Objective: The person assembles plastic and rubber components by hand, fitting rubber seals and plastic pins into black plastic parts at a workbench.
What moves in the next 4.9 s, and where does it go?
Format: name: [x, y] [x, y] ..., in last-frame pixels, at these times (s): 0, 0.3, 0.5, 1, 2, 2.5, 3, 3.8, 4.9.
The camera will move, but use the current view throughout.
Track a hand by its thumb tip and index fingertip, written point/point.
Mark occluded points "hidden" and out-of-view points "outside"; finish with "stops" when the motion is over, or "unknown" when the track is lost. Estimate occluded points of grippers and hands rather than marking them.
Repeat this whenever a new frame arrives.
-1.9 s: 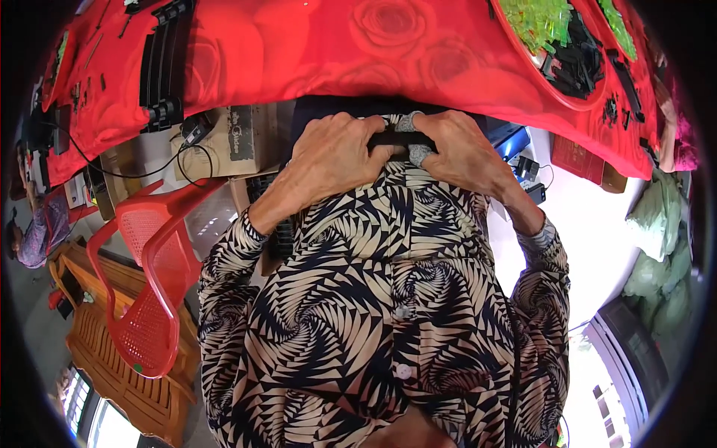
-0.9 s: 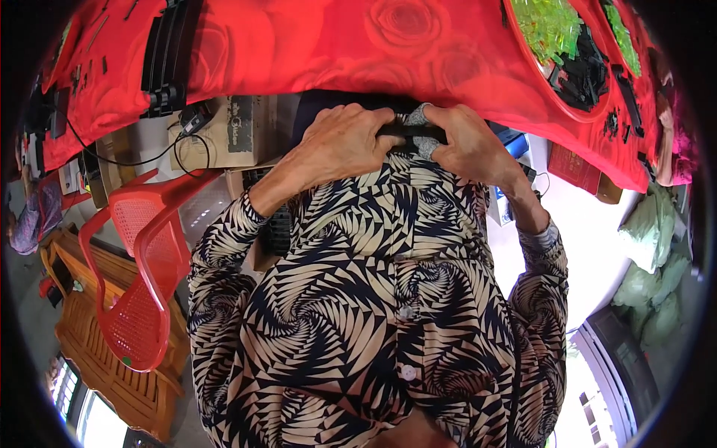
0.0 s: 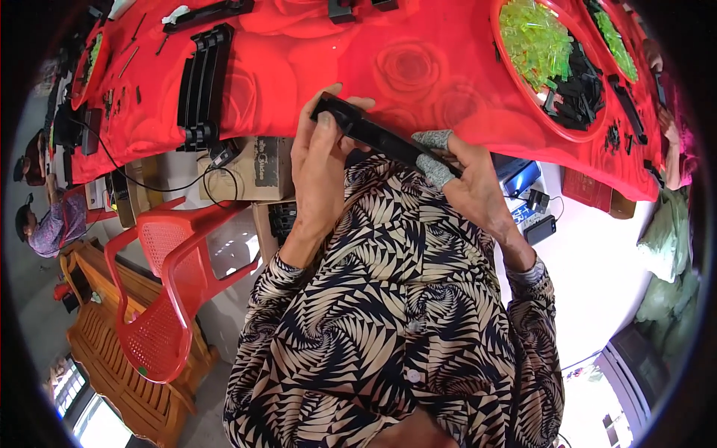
long black plastic housing: [383, 139] [367, 130] [361, 118] [377, 114] [393, 123] [364, 104] [415, 141] [421, 131] [379, 101]
left hand: [326, 111]/[337, 89] [323, 97]/[319, 68] [345, 92]/[340, 53] [372, 89]/[376, 61] [385, 87]/[395, 67] [304, 60]/[351, 48] [406, 122]/[419, 99] [418, 109]/[428, 90] [312, 36]/[354, 28]
right hand: [423, 163]/[416, 142] [404, 161]/[401, 131] [382, 143]/[382, 132] [382, 134]/[365, 111] [389, 136]/[367, 118] [383, 135]/[378, 114] [412, 154]/[397, 130] [415, 148]/[406, 114] [397, 145]/[411, 110]

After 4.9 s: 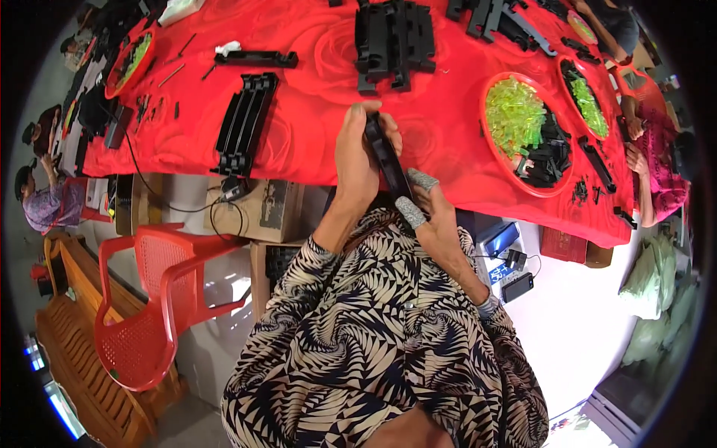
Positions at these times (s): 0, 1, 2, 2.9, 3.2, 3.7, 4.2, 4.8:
long black plastic housing: [389, 166] [395, 160] [407, 182] [409, 178] [398, 183] [359, 173] [379, 162] [408, 200]
left hand: [350, 108]/[379, 106] [378, 119]/[396, 118] [401, 120]/[412, 118] [397, 127]/[409, 125] [374, 122]/[394, 121] [289, 119]/[328, 126] [292, 141]/[337, 144] [398, 178]/[426, 209]
right hand: [398, 202]/[411, 175] [368, 203]/[372, 168] [385, 185]/[403, 145] [395, 185]/[407, 148] [398, 221]/[424, 171] [427, 197]/[429, 173] [454, 139]/[433, 134] [429, 117]/[439, 103]

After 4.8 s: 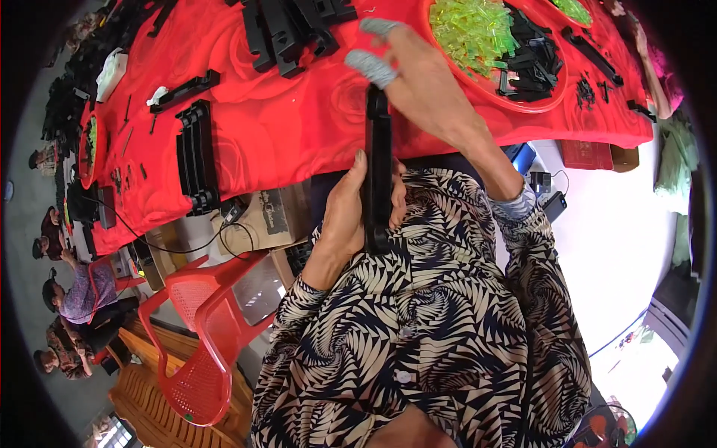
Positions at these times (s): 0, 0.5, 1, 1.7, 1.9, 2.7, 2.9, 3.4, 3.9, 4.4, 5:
long black plastic housing: [378, 168] [371, 144] [371, 150] [375, 174] [368, 172] [377, 183] [372, 189] [373, 177] [254, 140] [226, 139] [210, 135]
left hand: [356, 148]/[404, 169] [351, 153]/[380, 158] [359, 167]/[371, 158] [354, 151]/[391, 174] [345, 149]/[384, 172] [366, 153]/[399, 161] [368, 152]/[396, 160] [397, 202]/[367, 161] [271, 161]/[253, 150] [229, 163]/[227, 162] [208, 152]/[198, 154]
right hand: [360, 67]/[369, 46] [362, 174]/[353, 129] [346, 186]/[344, 148] [362, 113]/[359, 82] [399, 88]/[374, 72] [357, 223]/[350, 153] [352, 235]/[345, 157] [347, 217]/[353, 140] [405, 168]/[403, 128] [393, 176]/[387, 140] [388, 183]/[391, 149]

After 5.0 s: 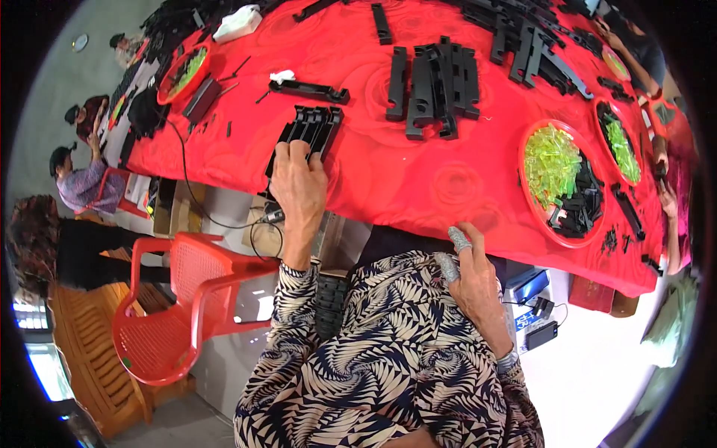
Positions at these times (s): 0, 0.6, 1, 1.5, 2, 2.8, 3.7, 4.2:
long black plastic housing: [397, 84] [403, 72] [389, 65] [451, 182] [466, 197] [459, 199] [438, 223] [439, 227]
left hand: [313, 156]/[305, 152] [404, 96]/[386, 92] [384, 101]/[373, 98] [423, 217]/[414, 202] [441, 229]/[437, 210] [434, 230]/[430, 209] [417, 245]/[424, 237] [420, 233]/[432, 233]
right hand: [443, 259]/[457, 234] [446, 259]/[455, 241] [445, 259]/[454, 239] [455, 269]/[452, 238] [531, 245]/[536, 234] [561, 216]/[559, 193] [442, 225]/[442, 213] [448, 231]/[443, 216]

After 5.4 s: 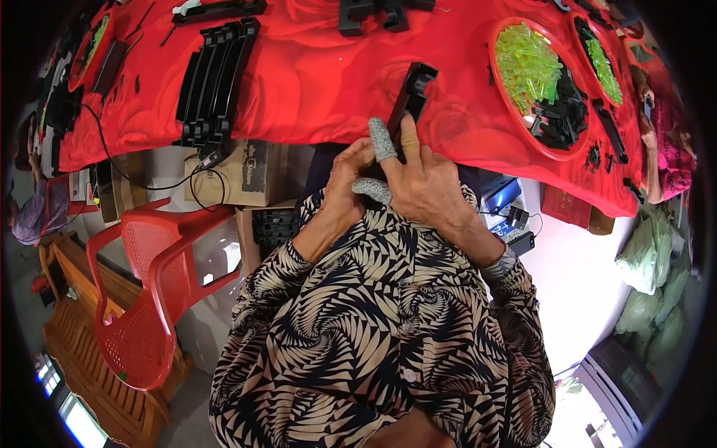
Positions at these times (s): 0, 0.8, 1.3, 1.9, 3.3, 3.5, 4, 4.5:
long black plastic housing: [401, 125] [402, 128] [392, 122] [389, 122] [398, 127] [393, 130] [381, 184] [402, 182]
left hand: [372, 147]/[382, 143] [372, 152]/[385, 144] [354, 145]/[371, 136] [349, 147]/[369, 139] [375, 146]/[394, 148] [367, 131]/[387, 143] [381, 164]/[382, 189] [393, 202]/[388, 188]
right hand: [382, 169]/[381, 126] [355, 192]/[370, 128] [364, 203]/[365, 154] [344, 193]/[369, 130] [366, 183]/[384, 125] [391, 184]/[406, 123] [435, 182]/[417, 152] [435, 198]/[423, 173]

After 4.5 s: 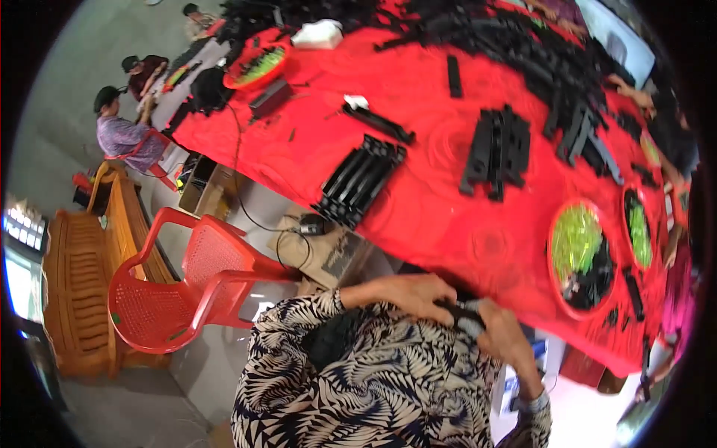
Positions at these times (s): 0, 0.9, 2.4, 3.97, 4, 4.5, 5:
long black plastic housing: [457, 311] [459, 311] [466, 267] [459, 266] [459, 266] [473, 287] [484, 293]
left hand: [447, 323]/[445, 313] [438, 311]/[440, 300] [447, 282]/[446, 280] [437, 283]/[452, 277] [437, 283]/[452, 277] [447, 298]/[456, 286] [460, 300]/[471, 295]
right hand: [476, 330]/[474, 309] [466, 328]/[471, 311] [493, 289]/[502, 267] [450, 318]/[459, 301] [450, 318]/[459, 301] [481, 289]/[481, 276] [492, 298]/[492, 284]

